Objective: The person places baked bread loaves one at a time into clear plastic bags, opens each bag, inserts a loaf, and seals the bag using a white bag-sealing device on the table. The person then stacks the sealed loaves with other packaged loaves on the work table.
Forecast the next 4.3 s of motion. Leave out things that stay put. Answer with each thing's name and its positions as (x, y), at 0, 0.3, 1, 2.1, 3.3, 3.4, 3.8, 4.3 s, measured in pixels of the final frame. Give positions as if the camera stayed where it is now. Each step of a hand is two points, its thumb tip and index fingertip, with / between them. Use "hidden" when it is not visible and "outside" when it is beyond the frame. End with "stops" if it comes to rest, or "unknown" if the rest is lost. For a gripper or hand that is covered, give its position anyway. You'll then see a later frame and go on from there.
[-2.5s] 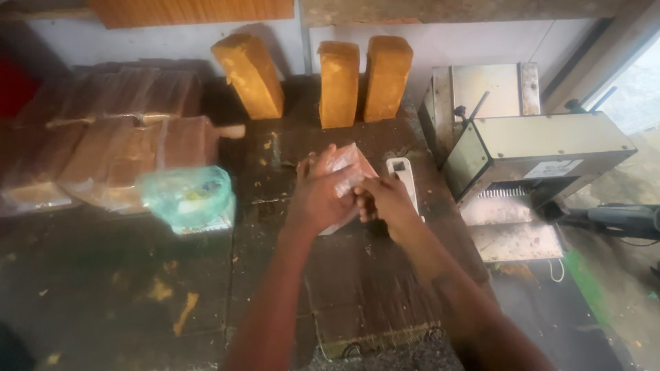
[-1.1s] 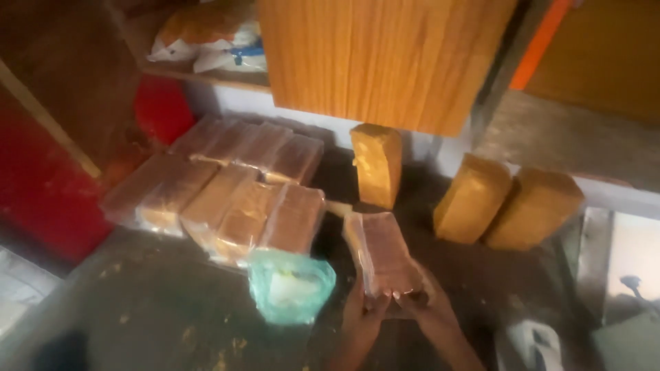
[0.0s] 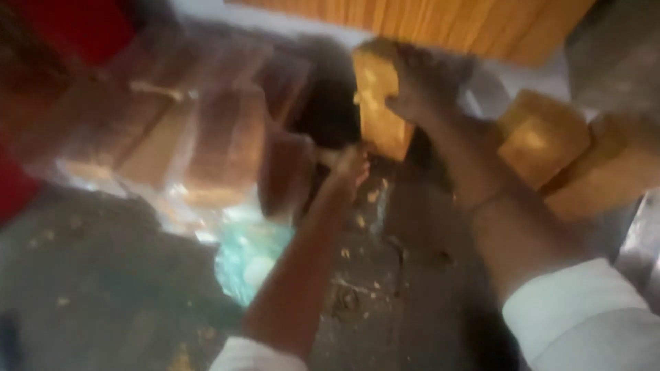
golden bread loaf: (384, 100) (399, 105) (446, 162) outside outside outside outside outside
left hand: (360, 154)/(360, 158) (369, 175)/(366, 155) (379, 177)/(390, 179) outside outside/(440, 357) outside/(435, 357) outside/(428, 352) (396, 364)/(384, 331)
right hand: (388, 102)/(399, 45) (405, 113)/(422, 67) (457, 195)/(485, 150) outside outside outside outside outside

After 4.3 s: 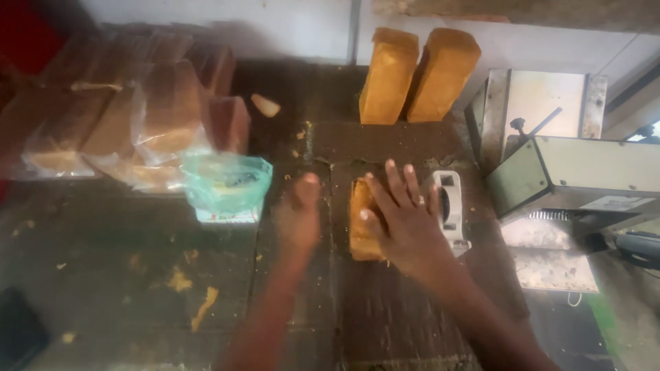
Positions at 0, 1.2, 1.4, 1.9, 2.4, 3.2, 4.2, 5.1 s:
golden bread loaf: (368, 218) (376, 220) (378, 222) (383, 219) (388, 215) stops
clear plastic bag: hidden hidden (230, 111) (408, 214) (453, 242) (420, 220) (432, 221) (392, 292)
left hand: (312, 179)/(309, 179) (199, 167)/(195, 170) (218, 116)/(201, 119) (395, 206)/(387, 174) (410, 230)/(409, 218) (412, 205)/(405, 184) (413, 184)/(399, 163) (356, 191)/(372, 203)
right hand: (367, 211)/(376, 173) (365, 208)/(378, 170) (365, 210)/(381, 172) (467, 194)/(438, 187) (558, 182)/(550, 179) (433, 247)/(448, 229) (462, 214)/(484, 195) (414, 228)/(395, 231)

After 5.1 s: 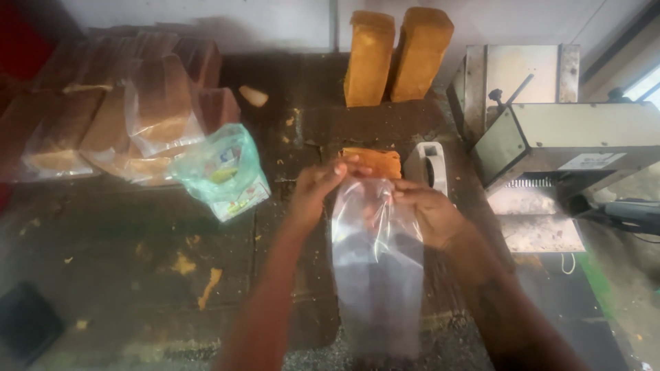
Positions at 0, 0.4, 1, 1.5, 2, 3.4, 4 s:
golden bread loaf: (370, 180) (370, 180) (370, 180) (370, 180) (370, 180) (360, 183) (354, 193)
clear plastic bag: (377, 258) (371, 233) (368, 233) (363, 213) (366, 203) (356, 192) (338, 197)
left hand: (337, 163)/(353, 175) (330, 183)/(335, 183) (337, 179)/(332, 156) (332, 161)/(335, 162) (327, 166)/(331, 166) (347, 190)/(349, 193) (355, 183)/(359, 184)
right hand: (395, 195)/(377, 199) (397, 188)/(385, 191) (411, 188)/(400, 177) (397, 163)/(389, 146) (396, 166)/(386, 161) (395, 212)/(398, 203) (394, 201)/(391, 204)

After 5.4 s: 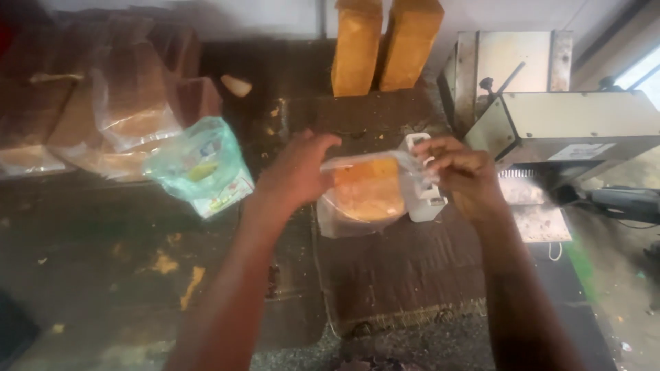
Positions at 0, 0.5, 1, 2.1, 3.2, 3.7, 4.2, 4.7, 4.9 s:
golden bread loaf: (366, 191) (366, 190) (365, 190) (381, 211) (363, 200) (358, 202) (363, 193) (359, 193) (366, 195)
clear plastic bag: (368, 193) (369, 175) (369, 176) (383, 198) (361, 185) (358, 189) (362, 182) (359, 187) (366, 190)
left hand: (336, 178)/(341, 134) (313, 122)/(310, 127) (326, 161)/(342, 153) (366, 173)/(336, 152) (367, 180)/(329, 148) (365, 193)/(336, 149) (364, 193)/(323, 144) (350, 182)/(319, 140) (347, 180)/(343, 136)
right hand: (432, 172)/(426, 165) (436, 129)/(432, 123) (416, 145)/(380, 138) (420, 170)/(404, 169) (382, 216)/(373, 193) (372, 185)/(383, 173) (376, 139)/(376, 129) (379, 179)/(368, 161) (380, 200)/(367, 183)

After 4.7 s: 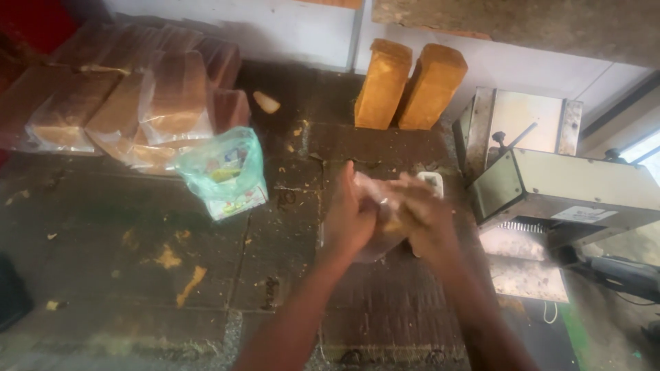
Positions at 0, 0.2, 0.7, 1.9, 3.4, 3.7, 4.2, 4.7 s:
golden bread loaf: (379, 214) (386, 216) (392, 214) (386, 209) (388, 213) (390, 214) (364, 194) (328, 167)
clear plastic bag: (378, 209) (385, 212) (393, 210) (387, 205) (388, 209) (390, 210) (364, 191) (328, 165)
left hand: (370, 203)/(346, 160) (368, 200)/(371, 159) (390, 230)/(393, 217) (385, 211)/(384, 207) (381, 224)/(387, 210) (381, 230)/(392, 202) (352, 192)/(321, 163) (331, 191)/(311, 177)
right hand: (398, 204)/(390, 186) (397, 224)/(386, 206) (409, 220)/(411, 215) (457, 264)/(460, 258) (396, 209)/(416, 184) (397, 218)/(417, 192) (376, 228)/(381, 213) (357, 197)/(351, 192)

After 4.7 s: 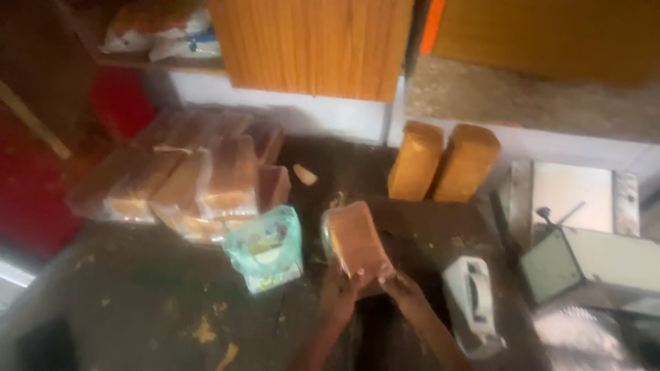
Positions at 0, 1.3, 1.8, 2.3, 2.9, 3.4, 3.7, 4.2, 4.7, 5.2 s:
golden bread loaf: (357, 245) (310, 147) (297, 147) (291, 151) stops
golden bread loaf: (415, 161) (415, 161) (415, 161) (415, 161) (415, 157) (412, 166) (424, 170) (425, 212) (406, 254) (406, 253)
clear plastic bag: (357, 243) (309, 144) (297, 145) (291, 151) stops
left hand: (358, 272)/(339, 255) (314, 162)/(296, 129) (309, 173)/(284, 148) (372, 179)/(353, 159) (391, 168)/(393, 183) (381, 180)/(383, 201) (385, 182)/(384, 194) (377, 248)/(387, 251) (371, 266)/(368, 273) (317, 238)/(321, 242)
right hand: (386, 278)/(381, 271) (325, 159)/(320, 156) (315, 201)/(311, 177) (430, 192)/(435, 190) (409, 198)/(415, 181) (426, 175)/(436, 144) (439, 185)/(451, 161) (461, 211)/(460, 192) (439, 263)/(436, 243) (443, 306)/(437, 296)

